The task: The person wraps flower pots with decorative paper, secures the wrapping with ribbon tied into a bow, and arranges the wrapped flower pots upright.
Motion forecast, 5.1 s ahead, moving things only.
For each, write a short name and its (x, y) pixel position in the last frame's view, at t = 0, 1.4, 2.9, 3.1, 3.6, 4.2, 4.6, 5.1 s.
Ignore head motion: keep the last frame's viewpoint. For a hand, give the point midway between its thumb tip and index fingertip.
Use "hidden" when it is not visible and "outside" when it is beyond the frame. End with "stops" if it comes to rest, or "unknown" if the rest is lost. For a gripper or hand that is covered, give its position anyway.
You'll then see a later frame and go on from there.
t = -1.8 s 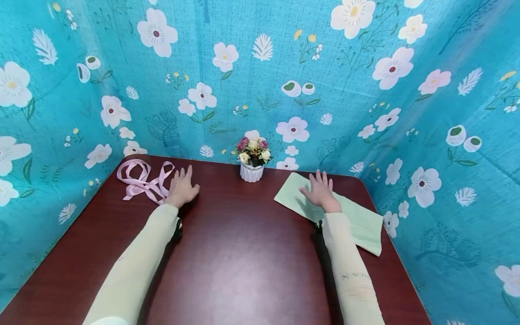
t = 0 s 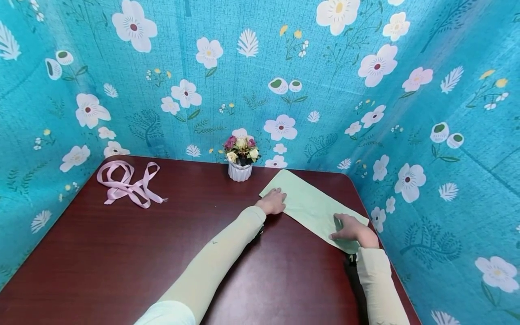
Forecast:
green and cream wrapping paper: (313, 208) (296, 220) (260, 233) (261, 234) (260, 235) (257, 234) (247, 235) (236, 237)
left hand: (290, 200) (270, 203) (260, 203) (260, 203) (261, 204) (263, 202) (267, 199) (248, 198)
right hand: (337, 226) (314, 251) (284, 239) (291, 234) (291, 234) (281, 228) (265, 224) (252, 217)

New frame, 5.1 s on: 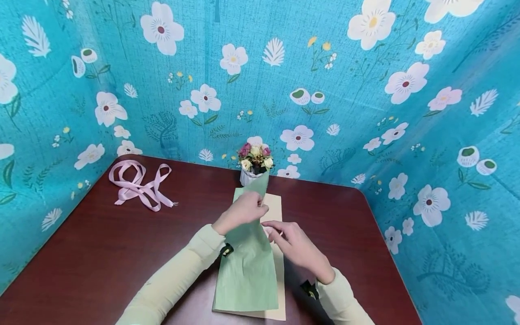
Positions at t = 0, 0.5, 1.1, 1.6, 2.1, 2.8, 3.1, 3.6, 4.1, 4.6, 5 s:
green and cream wrapping paper: (252, 251) (252, 249) (237, 245) (241, 244) (248, 246) stops
left hand: (264, 209) (239, 208) (205, 203) (198, 203) (223, 226) stops
right hand: (268, 229) (270, 250) (283, 251) (290, 253) (295, 253) (293, 254) (278, 274) (281, 285) (281, 287) (285, 290) (285, 289)

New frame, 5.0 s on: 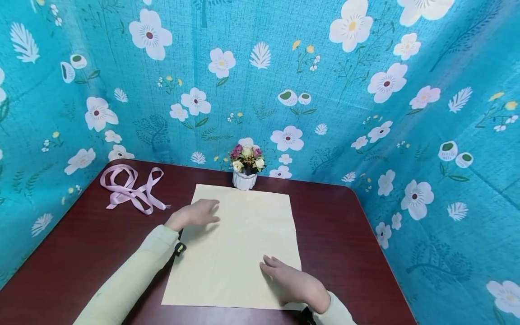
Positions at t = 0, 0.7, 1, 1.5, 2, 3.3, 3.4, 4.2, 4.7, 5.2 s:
white pot of flowers: (246, 170) (246, 169) (247, 168) (246, 168) (248, 162) (262, 189) (262, 191) (265, 208) (269, 215) (272, 218)
left hand: (224, 211) (246, 176) (249, 176) (250, 178) (251, 172) (255, 195) (255, 197) (255, 215) (260, 219) (264, 221)

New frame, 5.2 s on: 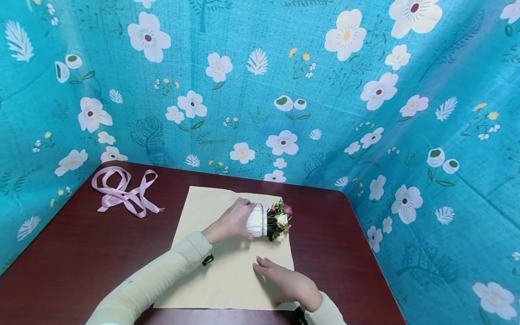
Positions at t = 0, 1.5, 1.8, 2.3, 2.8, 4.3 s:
left hand: (259, 224) (262, 220) (263, 221) (263, 220) (262, 220) (211, 206)
right hand: (269, 288) (269, 279) (268, 277) (268, 277) (268, 278) (256, 255)

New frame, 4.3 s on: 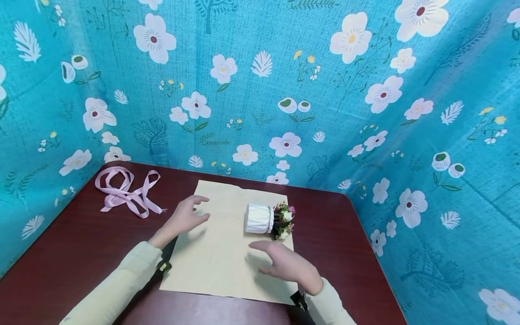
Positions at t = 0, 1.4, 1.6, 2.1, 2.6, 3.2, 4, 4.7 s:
green and cream wrapping paper: (235, 240) (237, 240) (238, 239) (237, 238) (239, 239) (243, 241) (250, 243) (252, 244)
left hand: (214, 207) (191, 216) (197, 219) (202, 213) (212, 210) (234, 206) (243, 207) (246, 206)
right hand: (259, 257) (257, 217) (256, 216) (256, 216) (256, 217) (256, 217) (257, 217) (247, 215)

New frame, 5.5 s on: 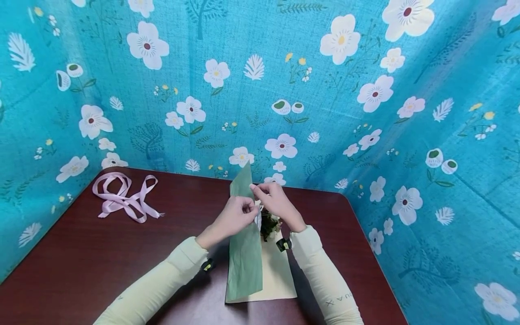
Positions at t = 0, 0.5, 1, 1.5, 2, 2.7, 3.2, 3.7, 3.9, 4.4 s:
white pot of flowers: (266, 223) (266, 223) (266, 223) (272, 211) (270, 211) (271, 213) stops
right hand: (259, 195) (265, 202) (265, 202) (272, 232) (276, 238) (275, 244) (274, 242) (272, 239) (265, 243) (244, 254)

